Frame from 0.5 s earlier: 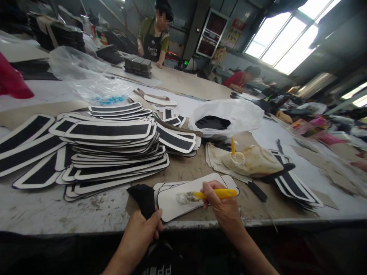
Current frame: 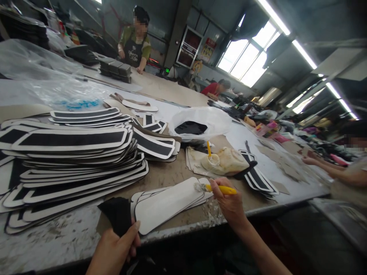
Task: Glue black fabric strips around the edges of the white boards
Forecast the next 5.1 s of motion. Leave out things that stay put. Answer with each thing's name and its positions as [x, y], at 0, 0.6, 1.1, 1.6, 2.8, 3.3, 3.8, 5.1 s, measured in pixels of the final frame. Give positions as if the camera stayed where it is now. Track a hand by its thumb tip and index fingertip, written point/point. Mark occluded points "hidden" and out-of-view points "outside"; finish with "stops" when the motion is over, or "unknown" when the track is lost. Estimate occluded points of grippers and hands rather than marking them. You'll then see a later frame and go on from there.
yellow-handled glue brush: [216, 189] [205, 203] [174, 208] [185, 200] [221, 232] [191, 253] [198, 247] [233, 229]
bundle of black fabric strips: [120, 218] [120, 218] [118, 217] [118, 217] [113, 236] [137, 239] [158, 242] hidden
left hand: [142, 218]/[139, 241] [143, 219]/[139, 242] [140, 220]/[138, 238] [140, 220]/[139, 237] [132, 235]/[136, 248] unknown
right hand: [213, 182]/[213, 190] [198, 202]/[195, 206] [178, 192]/[176, 205] [183, 188]/[182, 199] [210, 214]/[202, 225] [169, 252]/[180, 254] [181, 237]/[184, 247] [216, 208]/[218, 218]

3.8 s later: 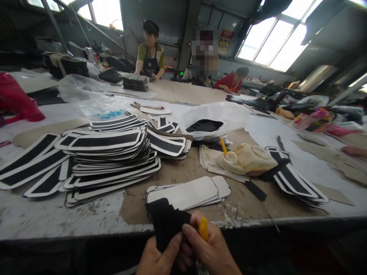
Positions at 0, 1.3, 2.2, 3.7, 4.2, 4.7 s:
yellow-handled glue brush: [203, 237] [241, 224] [169, 191] [216, 181] [231, 182] [228, 186]
bundle of black fabric strips: [165, 226] hidden [137, 196] hidden hidden [136, 196]
single black fabric strip: hidden [229, 198] [174, 206] [177, 196] [185, 194] [181, 197]
right hand: [185, 224]/[190, 235] [222, 202]/[226, 213] [161, 200]/[161, 200] [205, 184]/[208, 182] [220, 175]/[221, 178] [211, 180]/[217, 181]

